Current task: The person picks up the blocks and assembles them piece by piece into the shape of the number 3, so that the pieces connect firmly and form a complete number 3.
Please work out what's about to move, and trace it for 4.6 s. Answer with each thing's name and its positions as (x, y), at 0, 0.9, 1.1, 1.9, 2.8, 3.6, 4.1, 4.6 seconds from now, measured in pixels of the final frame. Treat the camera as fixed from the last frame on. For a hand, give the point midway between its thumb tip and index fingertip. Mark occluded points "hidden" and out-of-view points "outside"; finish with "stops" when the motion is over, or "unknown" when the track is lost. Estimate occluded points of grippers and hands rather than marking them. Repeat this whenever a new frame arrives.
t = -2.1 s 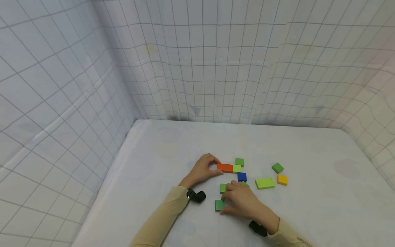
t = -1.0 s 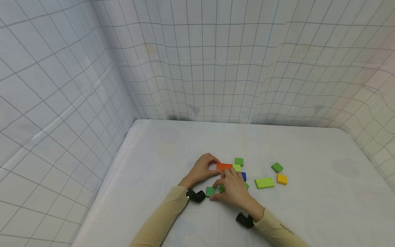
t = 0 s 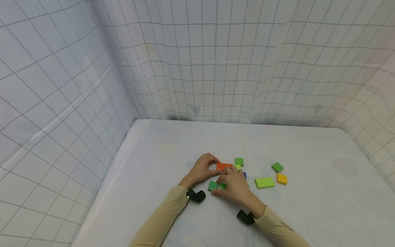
green square block: (277, 167) (277, 167) (277, 167) (277, 167) (275, 168) (254, 161) (247, 155) (242, 152)
right hand: (208, 189) (210, 188) (210, 188) (232, 171) (268, 165) (248, 160) (243, 156) (239, 152)

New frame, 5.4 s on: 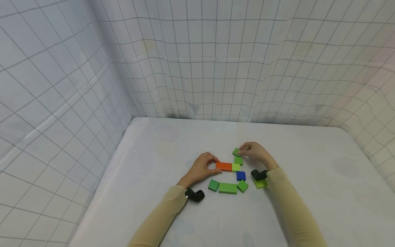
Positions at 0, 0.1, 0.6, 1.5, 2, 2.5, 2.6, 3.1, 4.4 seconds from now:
lime green rectangular block: (262, 183) (262, 183) (262, 183) (262, 183) (263, 180) (260, 163) (259, 159) (251, 144) (232, 139)
right hand: (233, 152) (233, 152) (234, 153) (253, 171) (258, 179) (257, 165) (256, 161) (247, 147) (231, 140)

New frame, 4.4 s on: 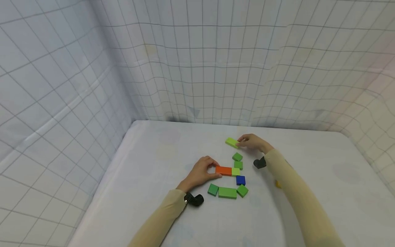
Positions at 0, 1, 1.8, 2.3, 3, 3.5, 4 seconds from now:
lime green rectangular block: (233, 143) (226, 149) (227, 150) stops
right hand: (231, 143) (224, 148) (225, 150) (226, 150) (236, 153) (262, 162) (277, 184)

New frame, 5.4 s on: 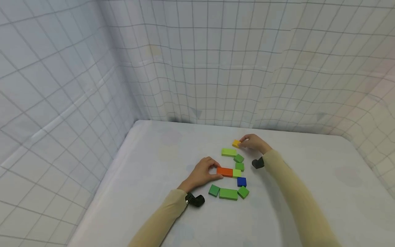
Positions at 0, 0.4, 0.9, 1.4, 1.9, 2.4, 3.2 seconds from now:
yellow square block: (236, 143) (226, 141) (218, 145) (217, 148) (218, 150) stops
right hand: (233, 144) (222, 142) (214, 144) (213, 147) (213, 148) stops

